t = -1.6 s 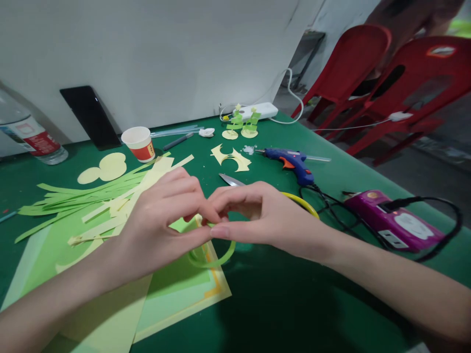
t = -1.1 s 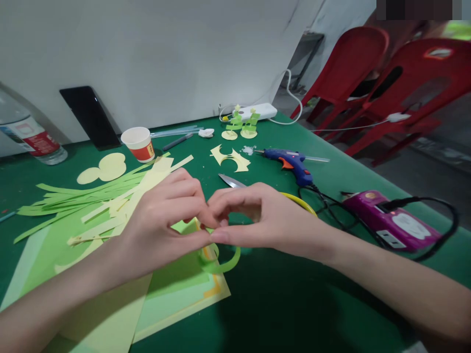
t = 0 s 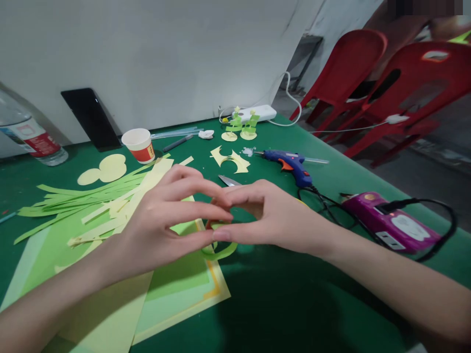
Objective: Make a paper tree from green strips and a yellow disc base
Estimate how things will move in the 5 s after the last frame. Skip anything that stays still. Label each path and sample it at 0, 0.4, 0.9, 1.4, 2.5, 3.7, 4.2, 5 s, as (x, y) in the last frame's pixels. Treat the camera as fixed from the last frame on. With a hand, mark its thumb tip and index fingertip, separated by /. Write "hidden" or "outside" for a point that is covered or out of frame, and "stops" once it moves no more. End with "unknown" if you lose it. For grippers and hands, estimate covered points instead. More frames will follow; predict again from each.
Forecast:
curled green paper strip: (221, 252) (222, 245) (218, 250) (222, 267) (216, 256) (227, 257) (219, 260) (223, 252)
left hand: (223, 224)/(230, 228) (218, 217)/(224, 217) (217, 215)/(221, 220) (221, 226)/(224, 233) (217, 225)/(206, 239) (218, 226)/(215, 233) (219, 227)/(224, 236) (220, 222)/(213, 234)
right hand: (208, 236)/(221, 238) (214, 230)/(218, 229) (206, 229)/(210, 227) (208, 236)/(211, 232) (201, 240)/(214, 240) (204, 231)/(208, 231) (209, 236)/(215, 234) (206, 237)/(212, 235)

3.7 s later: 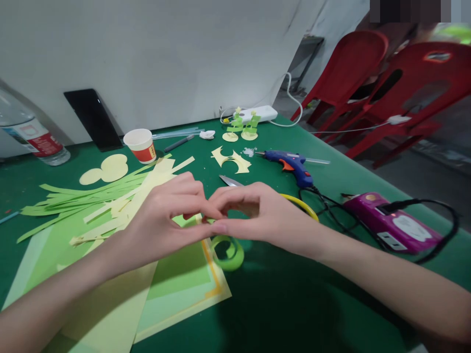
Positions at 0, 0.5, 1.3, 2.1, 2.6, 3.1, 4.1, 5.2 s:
curled green paper strip: (229, 256) (220, 259) (224, 251) (220, 257) (222, 249) (221, 251) (221, 255) (224, 263)
left hand: (220, 225)/(217, 232) (221, 226)/(226, 235) (222, 221)/(214, 233) (224, 235)/(229, 247) (225, 226)/(227, 233) (222, 221)/(214, 233) (227, 231)/(215, 238) (225, 237)/(220, 252)
right hand: (206, 230)/(210, 230) (211, 235)/(216, 233) (208, 236)/(213, 235) (216, 247)/(216, 238) (210, 232)/(214, 231) (209, 240)/(215, 235) (210, 245)/(219, 237) (215, 258)/(222, 244)

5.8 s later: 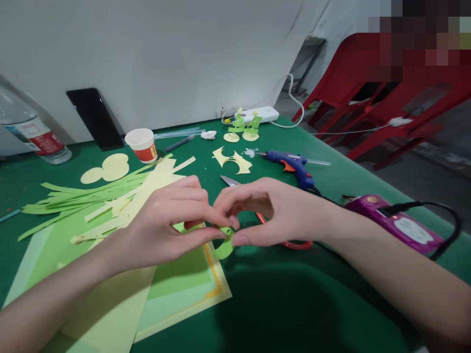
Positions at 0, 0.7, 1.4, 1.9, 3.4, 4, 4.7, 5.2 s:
curled green paper strip: (225, 244) (226, 253) (221, 249) (215, 238) (224, 203) (217, 209) (219, 213) (219, 214)
left hand: (224, 229)/(230, 232) (224, 228)/(221, 240) (225, 241)/(220, 255) (229, 243)/(221, 250) (227, 221)/(222, 197) (215, 212)/(221, 197) (215, 214)/(229, 205) (220, 212)/(230, 209)
right hand: (227, 247)/(219, 232) (218, 246)/(228, 243) (216, 256)/(227, 250) (216, 250)/(229, 246) (227, 208)/(222, 205) (236, 208)/(233, 205) (235, 211)/(231, 208) (235, 213)/(233, 214)

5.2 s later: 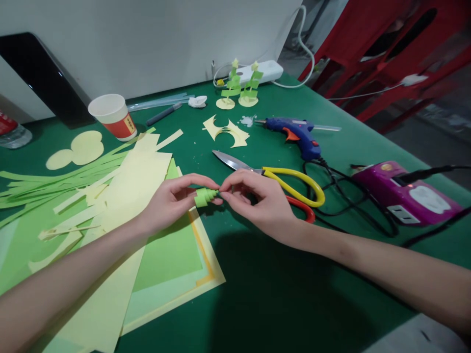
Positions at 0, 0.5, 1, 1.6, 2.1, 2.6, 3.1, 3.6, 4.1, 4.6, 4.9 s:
curled green paper strip: (205, 197) (204, 198) (205, 198) (214, 206) (206, 192) (225, 175) (234, 177) (213, 204) (202, 200) (207, 191) (212, 169)
left hand: (207, 195)/(219, 191) (213, 197)/(217, 192) (215, 198)/(216, 192) (215, 190)/(229, 201) (210, 199)/(204, 200) (208, 218)/(210, 234) (209, 193)/(224, 200) (230, 213)/(230, 209) (225, 205)/(222, 199) (215, 196)/(216, 188) (196, 175)/(193, 171)
right hand: (225, 194)/(222, 196) (225, 196)/(222, 200) (232, 195)/(230, 199) (231, 200)/(230, 208) (234, 192)/(234, 195) (247, 159)/(249, 163) (248, 171)/(253, 175) (233, 203)/(233, 208) (227, 204)/(227, 199) (231, 203)/(241, 203) (250, 174)/(263, 174)

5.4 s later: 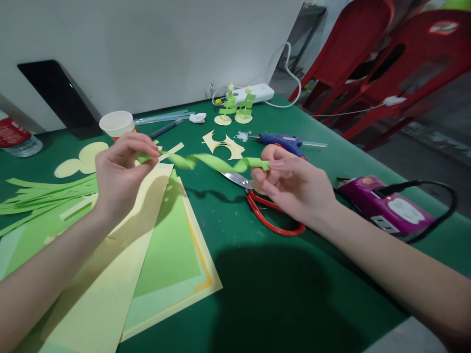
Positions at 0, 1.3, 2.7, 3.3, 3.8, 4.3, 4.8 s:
curled green paper strip: (206, 161) (212, 223) (228, 213) (276, 156) (383, 97) (378, 110) (220, 189)
left hand: (162, 159)/(160, 155) (226, 220)/(221, 226) (223, 230)/(220, 235) (217, 220)/(211, 225) (212, 214)/(196, 220) (210, 202)/(207, 210) (195, 189)/(207, 176)
right hand: (262, 166)/(274, 166) (221, 230)/(222, 220) (249, 183)/(253, 189) (347, 93)/(358, 104) outside (371, 91)/(368, 97) (223, 185)/(226, 182)

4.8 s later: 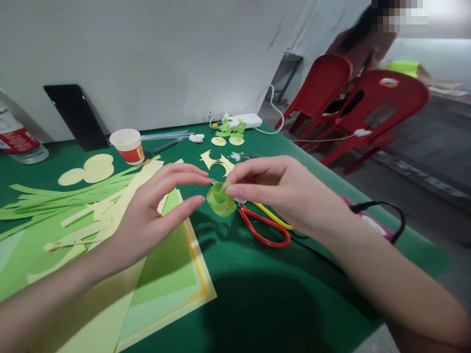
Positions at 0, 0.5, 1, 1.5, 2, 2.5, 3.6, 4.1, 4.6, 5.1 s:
curled green paper strip: (221, 199) (219, 209) (220, 202) (208, 214) (204, 207) (201, 209) (204, 210) (213, 188) (203, 215) (227, 189)
left hand: (201, 199)/(211, 189) (207, 212)/(203, 221) (210, 217)/(206, 226) (203, 211)/(200, 224) (195, 207)/(194, 216) (199, 210)/(198, 219) (204, 212)/(203, 223) (191, 198)/(185, 210) (200, 212)/(197, 220) (192, 197)/(190, 203)
right hand: (223, 196)/(226, 194) (227, 165)/(231, 168) (228, 165)/(229, 168) (211, 216)/(212, 209) (210, 204)/(219, 206) (218, 207)/(211, 200) (207, 213)/(210, 217) (239, 191)/(241, 182) (205, 218)/(212, 219) (229, 196)/(236, 197)

